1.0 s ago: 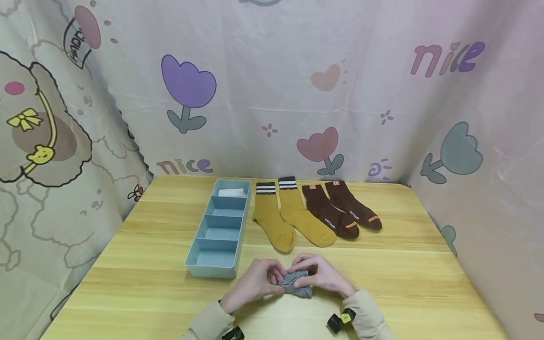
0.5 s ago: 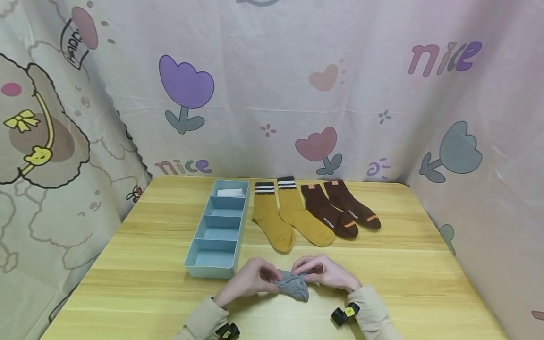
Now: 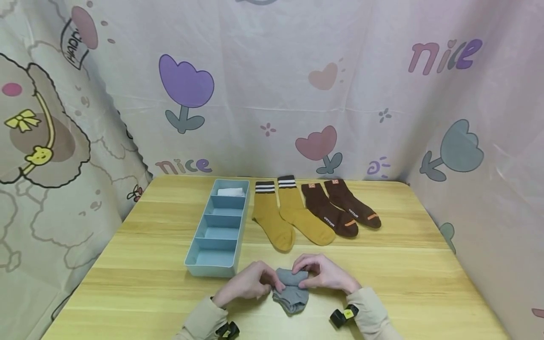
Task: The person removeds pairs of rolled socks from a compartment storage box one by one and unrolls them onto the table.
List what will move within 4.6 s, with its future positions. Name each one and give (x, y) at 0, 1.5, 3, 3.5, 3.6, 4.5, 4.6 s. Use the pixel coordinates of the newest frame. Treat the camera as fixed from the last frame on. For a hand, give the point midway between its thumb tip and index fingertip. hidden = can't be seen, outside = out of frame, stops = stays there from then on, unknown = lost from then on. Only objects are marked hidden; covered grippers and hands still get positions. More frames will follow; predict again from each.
left hand: (271, 294) (275, 291) (273, 293) (267, 289) (266, 288) (261, 267) (261, 264)
right hand: (291, 284) (290, 269) (295, 259) (294, 265) (297, 263) (304, 270) (305, 272)

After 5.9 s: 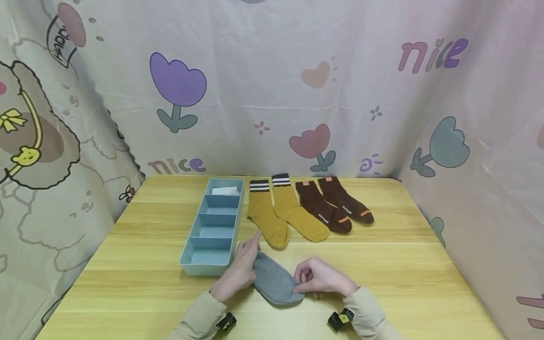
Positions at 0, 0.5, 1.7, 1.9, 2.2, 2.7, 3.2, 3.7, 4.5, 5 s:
gray ankle sock: (275, 281) (272, 284) (273, 284) (274, 282) (274, 279) (280, 271) (301, 273) (313, 272) stops
left hand: (247, 253) (248, 254) (255, 244) (257, 243) (260, 243) (262, 240) (278, 247) (292, 251) (288, 257) (286, 261)
right hand: (291, 294) (287, 304) (291, 308) (292, 305) (291, 303) (294, 294) (323, 286) (334, 284) stops

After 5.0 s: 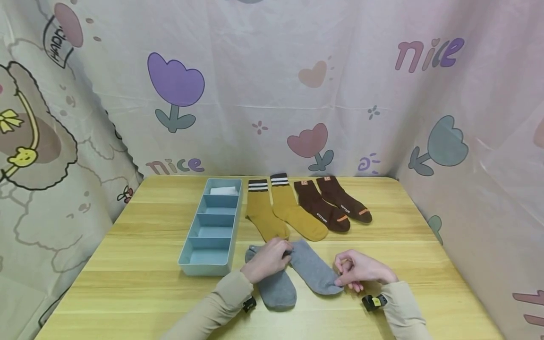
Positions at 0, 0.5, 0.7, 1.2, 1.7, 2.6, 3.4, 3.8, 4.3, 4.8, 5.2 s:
blue compartment storage box: (213, 227) (213, 227) (213, 227) (213, 227) (213, 227) (213, 227) (213, 228) (213, 232) (215, 238) stops
white ankle sock: (224, 190) (224, 190) (224, 190) (224, 190) (224, 190) (224, 190) (224, 190) (224, 190) (224, 190) (224, 190) (217, 201)
left hand: (285, 260) (290, 257) (288, 254) (270, 245) (241, 234) (190, 221) (188, 220) (188, 222) (189, 230) stops
right hand: (336, 283) (330, 285) (329, 280) (321, 265) (305, 254) (282, 239) (252, 223) (237, 212) (221, 196) (214, 199) (211, 204)

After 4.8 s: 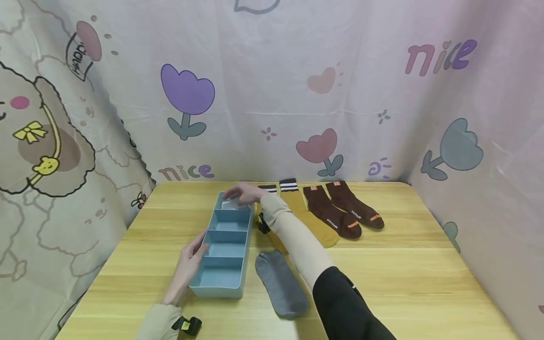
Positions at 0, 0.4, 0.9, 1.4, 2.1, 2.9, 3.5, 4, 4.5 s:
white ankle sock: (230, 205) (228, 206) (226, 207) (225, 206) (243, 213) (303, 252) (351, 269) (364, 273) (365, 273)
left hand: (199, 237) (199, 237) (199, 237) (199, 237) (192, 234) (284, 251) (336, 266) (349, 272) (349, 275)
right hand: (224, 204) (221, 209) (217, 208) (219, 205) (235, 209) (299, 246) (348, 265) (362, 266) (364, 267)

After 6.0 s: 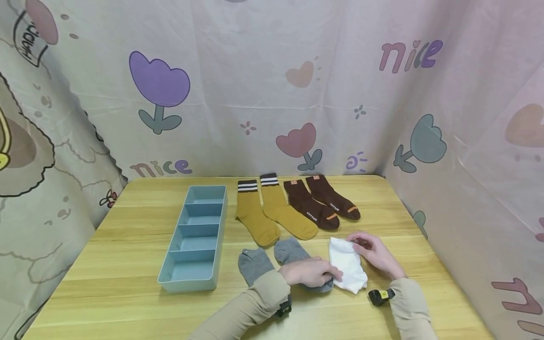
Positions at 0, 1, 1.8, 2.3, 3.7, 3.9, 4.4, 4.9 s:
white ankle sock: (347, 264) (347, 263) (348, 260) (356, 263) (353, 260) (350, 260) (349, 261) (351, 253)
left hand: (334, 281) (335, 282) (335, 282) (336, 282) (319, 248) (316, 243) (314, 247) (317, 238)
right hand: (345, 246) (339, 241) (340, 231) (359, 238) (375, 271) (371, 273) (369, 279) (378, 274)

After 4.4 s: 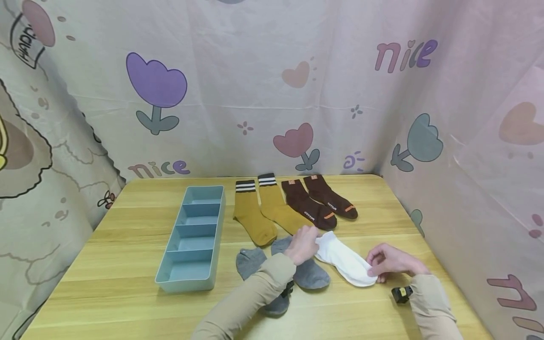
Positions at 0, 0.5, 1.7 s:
white ankle sock: (346, 260) (348, 252) (371, 244)
left hand: (311, 246) (314, 237) (339, 234)
right hand: (367, 277) (375, 273) (398, 249)

